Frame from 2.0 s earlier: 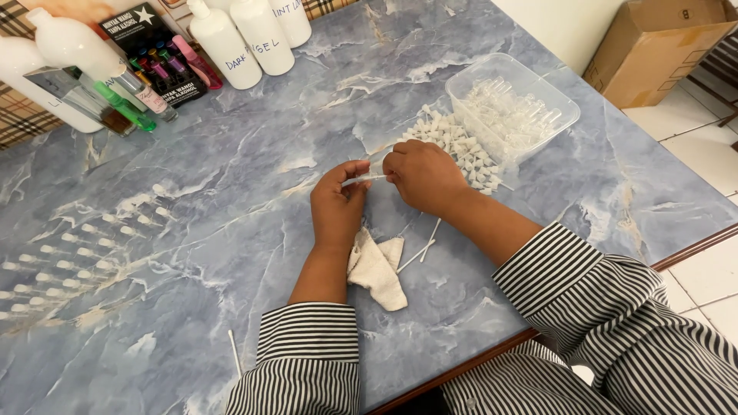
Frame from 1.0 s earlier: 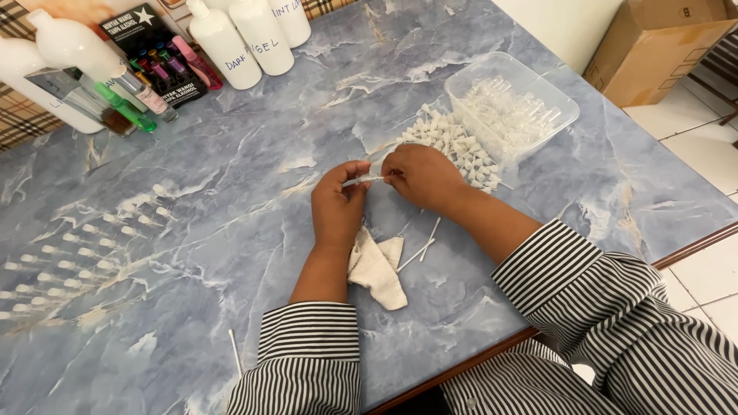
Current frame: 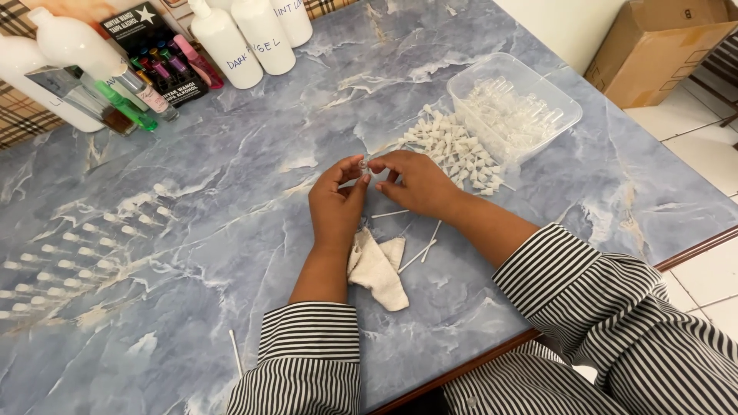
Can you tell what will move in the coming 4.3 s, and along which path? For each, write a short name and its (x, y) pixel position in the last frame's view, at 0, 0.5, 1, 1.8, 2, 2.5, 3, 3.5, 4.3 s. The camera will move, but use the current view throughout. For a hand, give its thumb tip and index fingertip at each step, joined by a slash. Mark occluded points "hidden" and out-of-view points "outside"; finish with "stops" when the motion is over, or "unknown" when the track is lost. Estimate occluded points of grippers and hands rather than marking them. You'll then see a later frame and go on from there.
left hand: (367, 176)/(361, 157) (366, 181)/(359, 159) (370, 186)/(365, 167) (373, 187)/(361, 164) (375, 185)/(358, 160) (387, 147)/(379, 124) (456, 174)/(460, 157) (460, 167)/(463, 148) (443, 145)/(434, 117)
right hand: (379, 184)/(370, 166) (383, 185)/(373, 171) (382, 190)/(376, 175) (383, 193)/(374, 177) (384, 190)/(374, 175) (463, 125)/(458, 119) (474, 166)/(471, 172) (475, 172)/(469, 169) (448, 147)/(448, 141)

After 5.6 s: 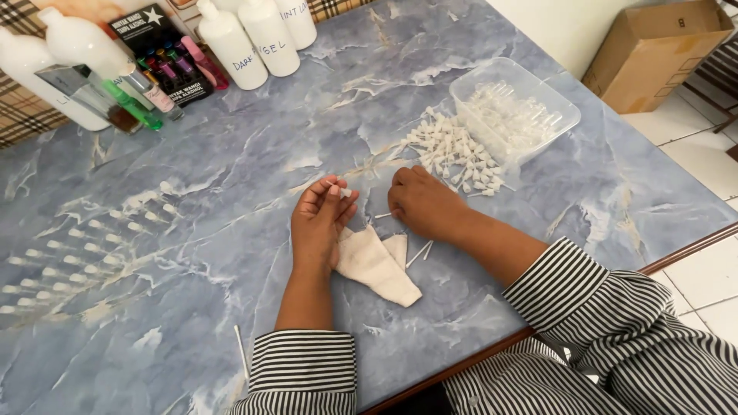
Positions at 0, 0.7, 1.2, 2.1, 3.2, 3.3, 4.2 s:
white cotton swab: (385, 214) (374, 190) (375, 190) (378, 190) hidden hidden (406, 236)
off-white wiping cloth: (376, 264) (376, 264) (376, 264) (376, 264) (376, 264) (379, 275) (384, 206)
white vial cap with thin stem: (345, 193) (354, 189) (357, 190) (360, 191) (329, 189) (334, 194) hidden
left hand: (335, 187)/(336, 181) (346, 188)/(348, 184) (348, 188)/(351, 187) (355, 190)/(356, 186) (323, 186)/(327, 177) (326, 188)/(330, 177) (370, 200)/(368, 191)
right hand: (396, 213)/(400, 209) (384, 187)/(387, 188) (385, 188)/(385, 188) (386, 190)/(386, 185) (373, 278)/(359, 242) (370, 281)/(362, 259) (380, 192)/(376, 183)

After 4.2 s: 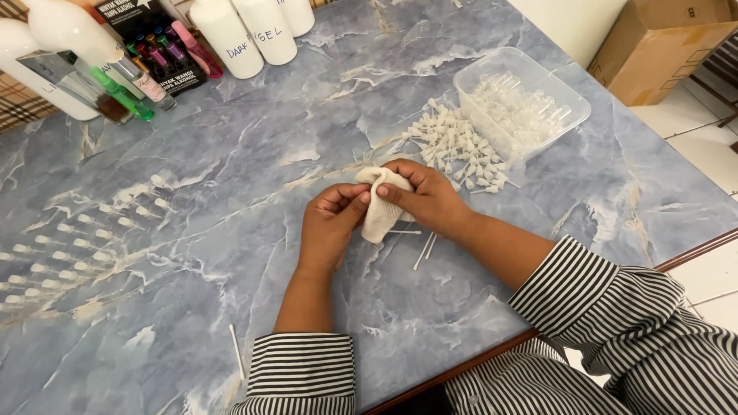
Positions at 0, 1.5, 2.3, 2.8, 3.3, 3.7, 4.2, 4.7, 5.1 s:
off-white wiping cloth: (383, 201) (375, 240) (375, 246) stops
white vial cap with thin stem: hidden (343, 179) (368, 188) (374, 148) (372, 166) (365, 163) (356, 159) (373, 151) (375, 148)
left hand: (368, 193)/(366, 184) (346, 182)/(341, 172) (381, 193)/(370, 178) (379, 186)/(364, 163) (376, 185)/(368, 171) (376, 182)/(371, 171) (363, 171)/(361, 155) (357, 173)/(347, 146) (351, 167)/(337, 142)
right hand: (378, 186)/(375, 177) (368, 232)/(358, 215) (375, 182)/(376, 175) (381, 151)/(377, 144) (370, 169)/(368, 166) (368, 170)/(369, 169) (375, 172)/(369, 148) (379, 157)/(376, 147) (379, 155)/(377, 142)

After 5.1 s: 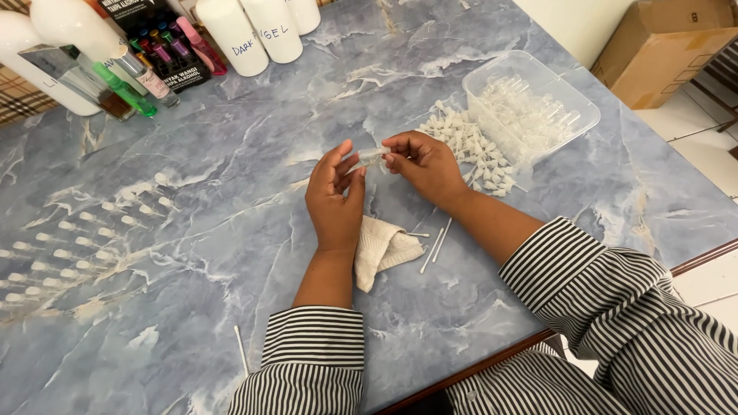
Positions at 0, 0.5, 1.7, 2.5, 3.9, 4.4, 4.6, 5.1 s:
small clear glass vial: (371, 160) (378, 164) (334, 168) (123, 254) (127, 272) (135, 255) stops
white vial cap with thin stem: (384, 150) (378, 156) (328, 158) (98, 251) (111, 266) (124, 250) stops
left hand: (360, 168)/(346, 143) (381, 174)/(364, 148) (339, 173)/(331, 153) (153, 255)/(133, 237) (167, 279)/(152, 260) (181, 277)/(165, 262) (182, 275)/(178, 265) (268, 210)/(265, 193)
right hand: (386, 157)/(385, 143) (380, 168)/(377, 149) (349, 167)/(348, 157) (165, 238)/(161, 228) (170, 258)/(168, 247) (182, 257)/(177, 242) (196, 249)/(192, 230) (342, 178)/(340, 164)

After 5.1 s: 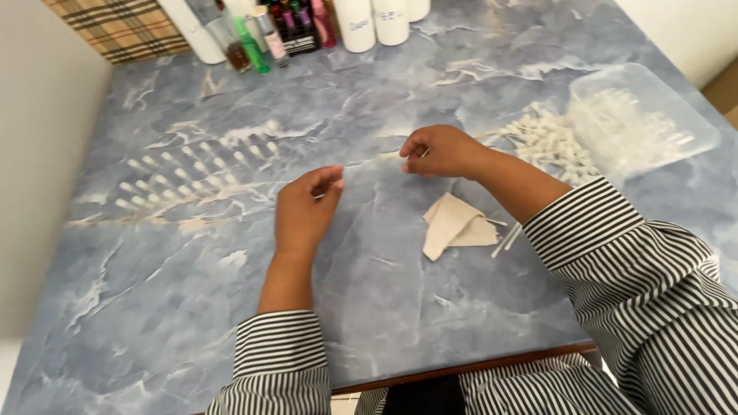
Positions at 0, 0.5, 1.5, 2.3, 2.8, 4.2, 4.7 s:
left hand: (339, 185)/(338, 170) (453, 167)/(452, 153) (452, 197)/(448, 181) (448, 197)/(446, 179) (450, 198)/(448, 179) (609, 125)/(616, 107) (646, 140)/(628, 127)
right hand: (406, 169)/(405, 158) (446, 182)/(442, 170) (444, 207)/(438, 193) (442, 207)/(436, 194) (444, 208)/(436, 193) (623, 119)/(622, 111) (644, 138)/(639, 133)

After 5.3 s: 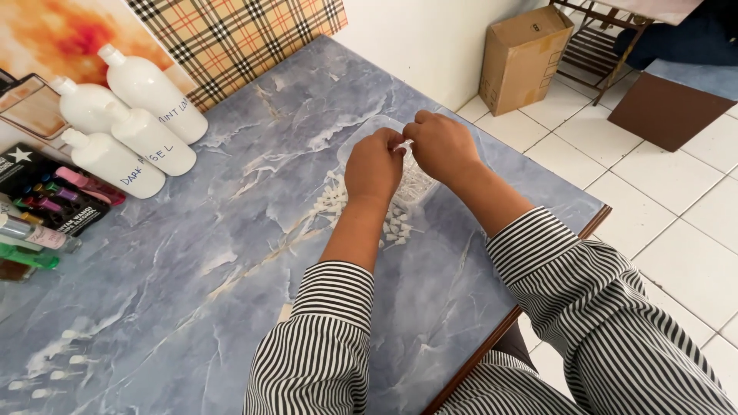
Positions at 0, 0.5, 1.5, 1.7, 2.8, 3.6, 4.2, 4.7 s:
small clear glass vial: (404, 145) (342, 168) (294, 232) (293, 230) (286, 233) (287, 237) (285, 234) (284, 231)
left hand: (402, 154)/(400, 144) (351, 163)/(343, 152) (298, 246)/(291, 233) (293, 244)/(288, 230) (283, 242)/(277, 230) (279, 241)/(266, 231) (280, 244)/(276, 231) (285, 243)/(279, 229)
right hand: (418, 146)/(413, 142) (371, 157)/(369, 150) (298, 234)/(293, 220) (298, 238)/(289, 218) (294, 233)/(287, 223) (302, 241)/(300, 232) (290, 233)/(286, 224) (289, 237)/(284, 221)

